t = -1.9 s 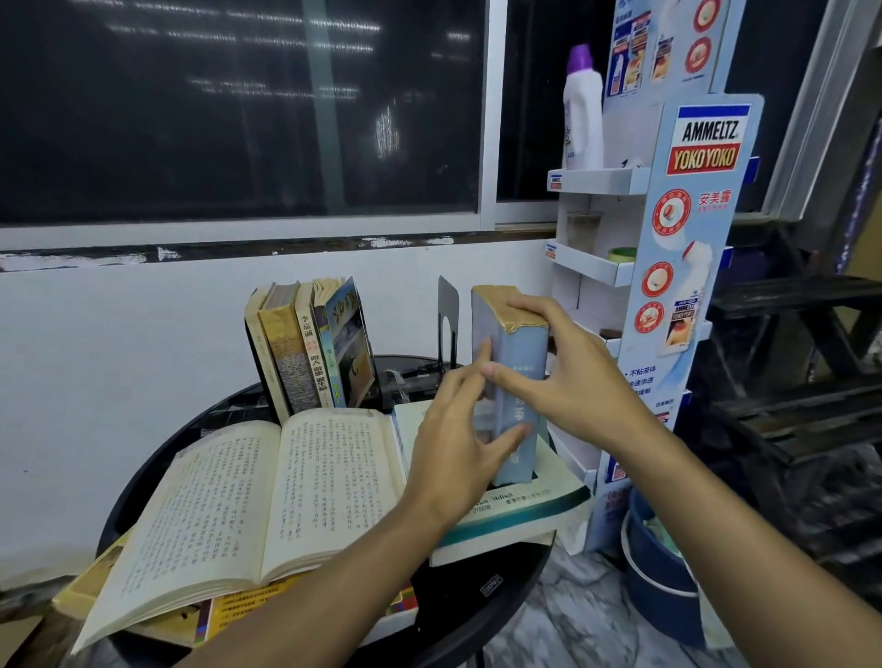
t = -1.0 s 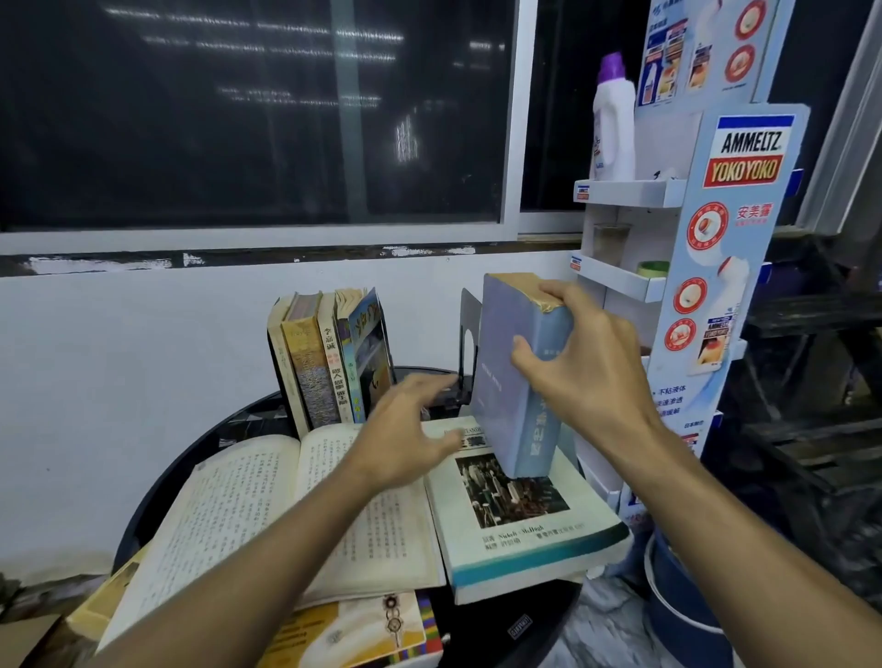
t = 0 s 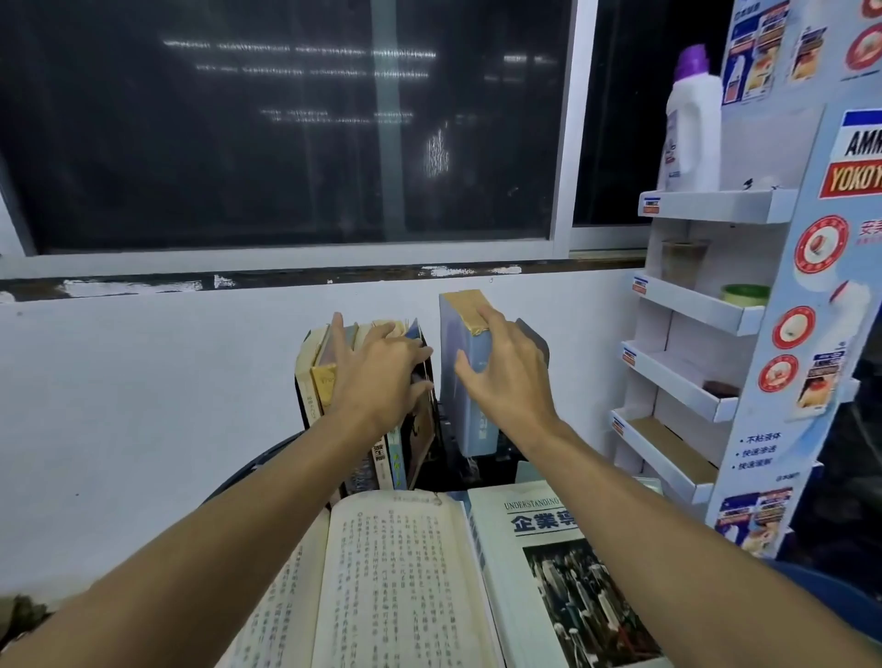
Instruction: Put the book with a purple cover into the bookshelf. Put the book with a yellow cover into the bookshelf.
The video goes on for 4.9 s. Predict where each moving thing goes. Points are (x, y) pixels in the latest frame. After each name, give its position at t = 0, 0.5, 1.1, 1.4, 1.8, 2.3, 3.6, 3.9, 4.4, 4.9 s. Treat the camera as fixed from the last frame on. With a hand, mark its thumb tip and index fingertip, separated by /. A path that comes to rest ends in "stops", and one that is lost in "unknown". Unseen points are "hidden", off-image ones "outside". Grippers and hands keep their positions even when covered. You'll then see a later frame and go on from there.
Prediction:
thick purple-blue book: (467, 375) (458, 402) (456, 407) (457, 407) (457, 408) (456, 407) (454, 416) stops
thin yellow book with blue spine: (345, 585) (345, 585) (345, 585) (345, 585) (345, 585) (345, 585) (345, 585) (345, 585) (345, 585) (330, 607)
left hand: (427, 378)/(425, 359) (424, 376)/(425, 358) (425, 374)/(431, 350) (429, 378)/(431, 348) (435, 384)/(425, 353) (438, 386)/(433, 344) (297, 591)/(295, 527) (286, 598)/(286, 543) (237, 605)/(232, 555) (205, 608)/(192, 548)
right hand: (463, 351)/(480, 306) (454, 378)/(471, 340) (437, 397)/(459, 338) (446, 423)/(451, 344) (445, 416)/(453, 346) (445, 418)/(453, 349) (304, 612)/(304, 533) (313, 642)/(317, 554) (345, 649)/(354, 554) (360, 658)/(365, 556)

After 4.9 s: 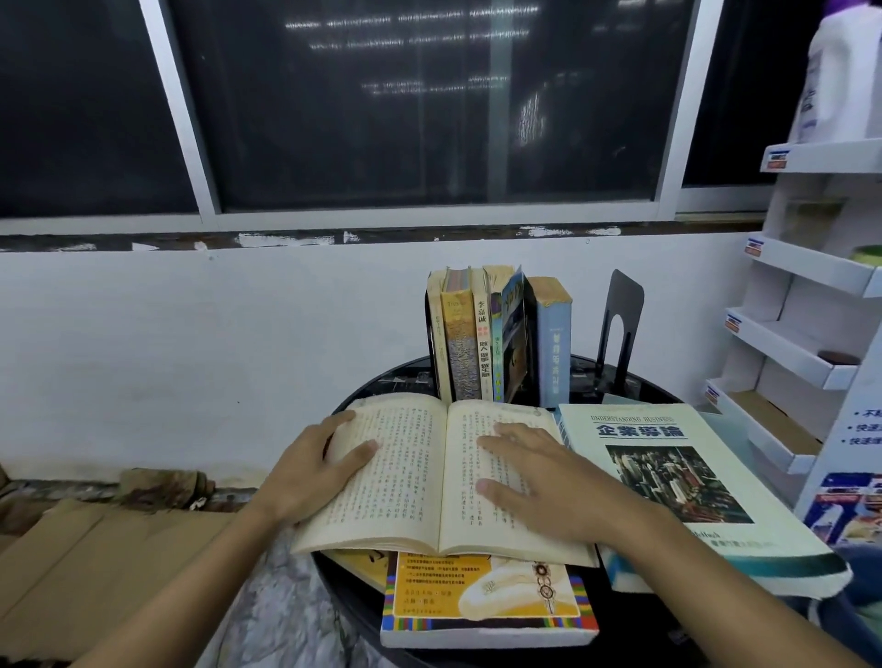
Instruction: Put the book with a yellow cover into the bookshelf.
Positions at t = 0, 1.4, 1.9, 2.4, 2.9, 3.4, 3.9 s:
thin yellow book with blue spine: (442, 478) (498, 473) (504, 476) (511, 484) (516, 484) (516, 488) (521, 471)
left hand: (374, 440)/(357, 411) (526, 406)/(531, 381) (535, 462)/(529, 423) (505, 462)/(494, 418) (463, 434)/(447, 400) (483, 431)/(462, 379) (499, 410)/(497, 364)
right hand: (479, 481)/(479, 429) (546, 436)/(522, 376) (563, 464)/(552, 430) (538, 464)/(530, 427) (502, 440)/(521, 406) (489, 437)/(506, 400) (519, 406)/(524, 360)

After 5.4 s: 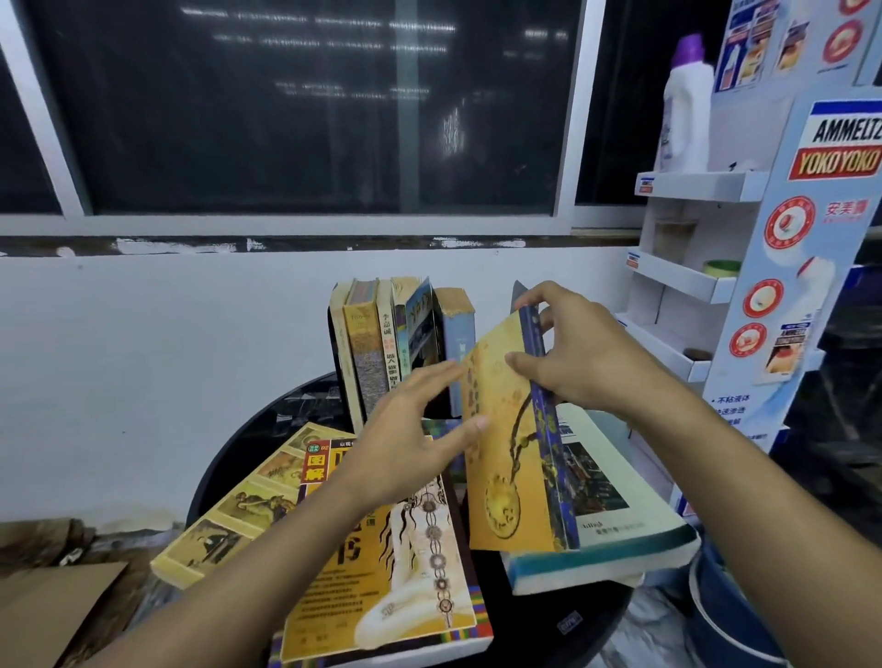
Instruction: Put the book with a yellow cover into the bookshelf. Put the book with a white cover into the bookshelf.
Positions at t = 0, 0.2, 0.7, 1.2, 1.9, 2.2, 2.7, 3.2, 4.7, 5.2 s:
thin yellow book with blue spine: (515, 434) (501, 396) (458, 329) (433, 317) (420, 309) (420, 323) (418, 342) (419, 346) stops
left hand: (489, 418)/(469, 357) (427, 357)/(416, 302) (407, 333)/(414, 286) (401, 339)/(396, 291) (401, 337)/(397, 289) (402, 337)/(397, 288) (400, 336)/(395, 286) (402, 336)/(396, 287) (418, 333)/(417, 298) (515, 430)/(496, 395)
right hand: (507, 351)/(518, 307) (491, 315)/(505, 267) (455, 265)/(471, 222) (432, 259)/(446, 219) (421, 269)/(428, 241) (420, 290)/(426, 268) (416, 319)/(422, 302) (406, 334)/(415, 302) (456, 367)/(452, 333) (555, 433)/(559, 408)

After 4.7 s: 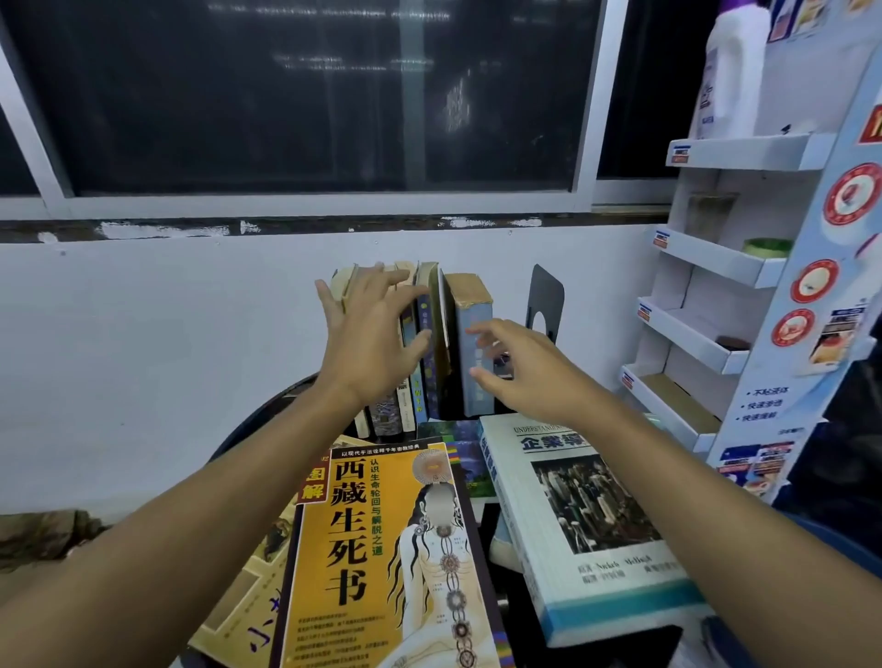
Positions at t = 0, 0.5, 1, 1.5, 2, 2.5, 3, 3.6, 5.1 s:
white book with teal stripe: (586, 512) (586, 512) (584, 504) (588, 504) (559, 434) (564, 416) (579, 426) (607, 426) (642, 391)
left hand: (427, 328)/(426, 287) (542, 442)/(517, 398) (549, 464)/(509, 421) (542, 457)/(503, 399) (511, 378)/(488, 303) (577, 404)/(565, 343) (613, 416)/(594, 326) (692, 431)/(635, 327) (607, 365)/(589, 309)
right hand: (471, 368)/(467, 327) (587, 443)/(589, 412) (592, 452)/(599, 422) (609, 436)/(607, 410) (597, 356)/(595, 329) (603, 348)/(611, 305) (621, 347)/(620, 289) (669, 352)/(674, 283) (664, 295)/(684, 237)

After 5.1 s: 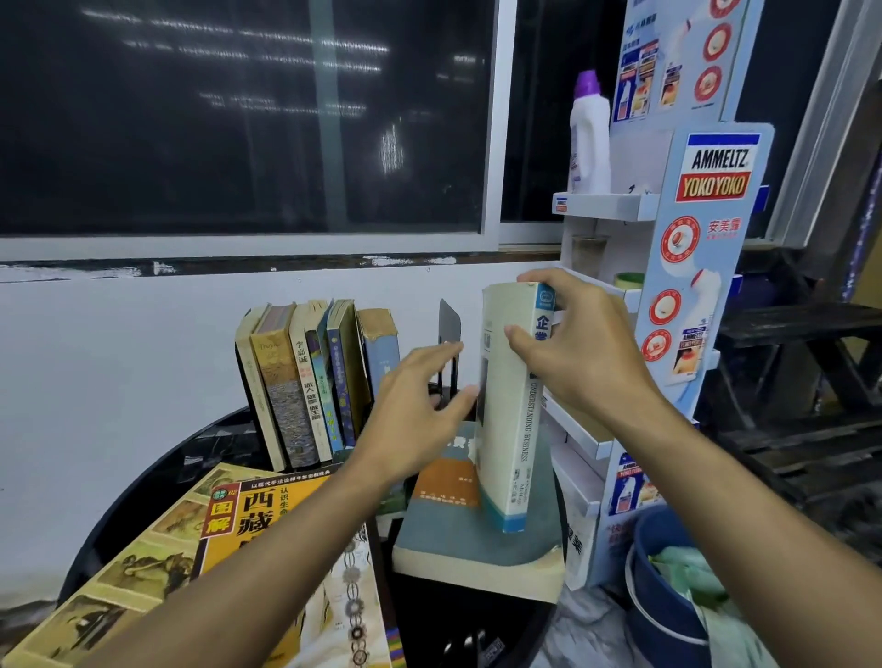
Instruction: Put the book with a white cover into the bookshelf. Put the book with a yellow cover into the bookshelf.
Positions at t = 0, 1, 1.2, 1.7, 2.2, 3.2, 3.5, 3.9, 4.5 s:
white book with teal stripe: (511, 404) (399, 302) (390, 309) (386, 331) (387, 338) (389, 345) (389, 346) (355, 361) (355, 361)
left hand: (477, 383)/(464, 337) (381, 354)/(377, 345) (384, 353)/(380, 335) (383, 350)/(383, 327) (385, 352)/(381, 332) (384, 351)/(385, 327) (380, 355)/(385, 331) (360, 395)/(363, 357) (268, 543)/(265, 480)
right hand: (509, 324)/(522, 279) (429, 276)/(439, 239) (420, 290)/(432, 253) (414, 322)/(422, 291) (404, 326)/(405, 297) (407, 356)/(396, 299) (402, 362)/(405, 294) (392, 395)/(396, 351) (314, 538)/(324, 499)

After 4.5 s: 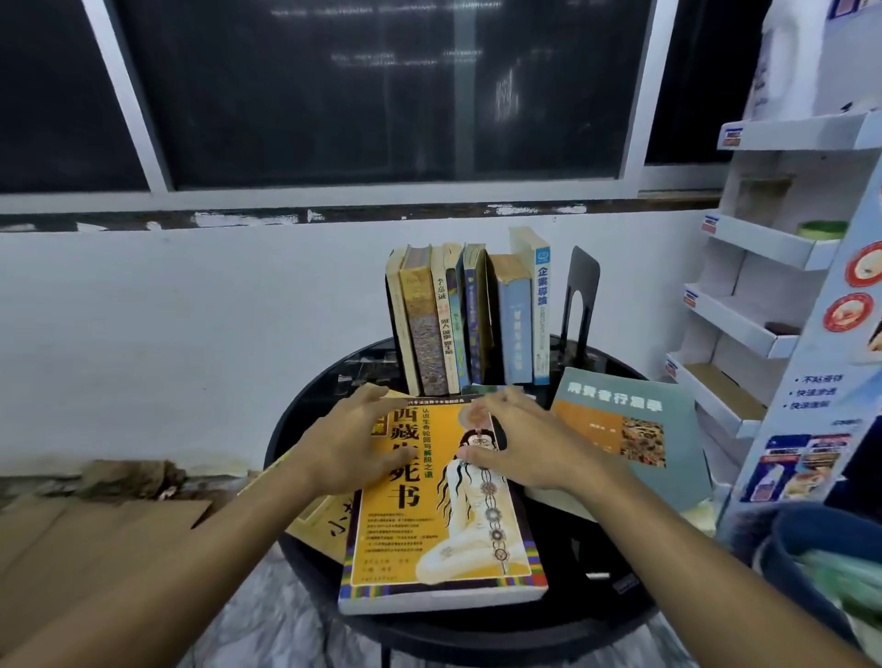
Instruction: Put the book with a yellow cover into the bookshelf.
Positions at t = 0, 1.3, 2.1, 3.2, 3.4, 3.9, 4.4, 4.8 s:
thick orange-yellow book with seated figure: (436, 496) (434, 483) (425, 390) (486, 415) (501, 412) (532, 408) (540, 404) (613, 324)
left hand: (418, 448)/(413, 397) (385, 430)/(374, 378) (408, 352)/(364, 242) (525, 466)/(487, 347) (540, 445)/(489, 332) (580, 438)/(520, 333) (587, 442)/(528, 335) (535, 305)/(516, 243)
right hand: (458, 450)/(464, 421) (455, 420)/(455, 374) (443, 335)/(440, 270) (484, 419)/(503, 302) (512, 395)/(509, 296) (537, 401)/(554, 303) (556, 351)/(577, 286) (639, 210)/(669, 150)

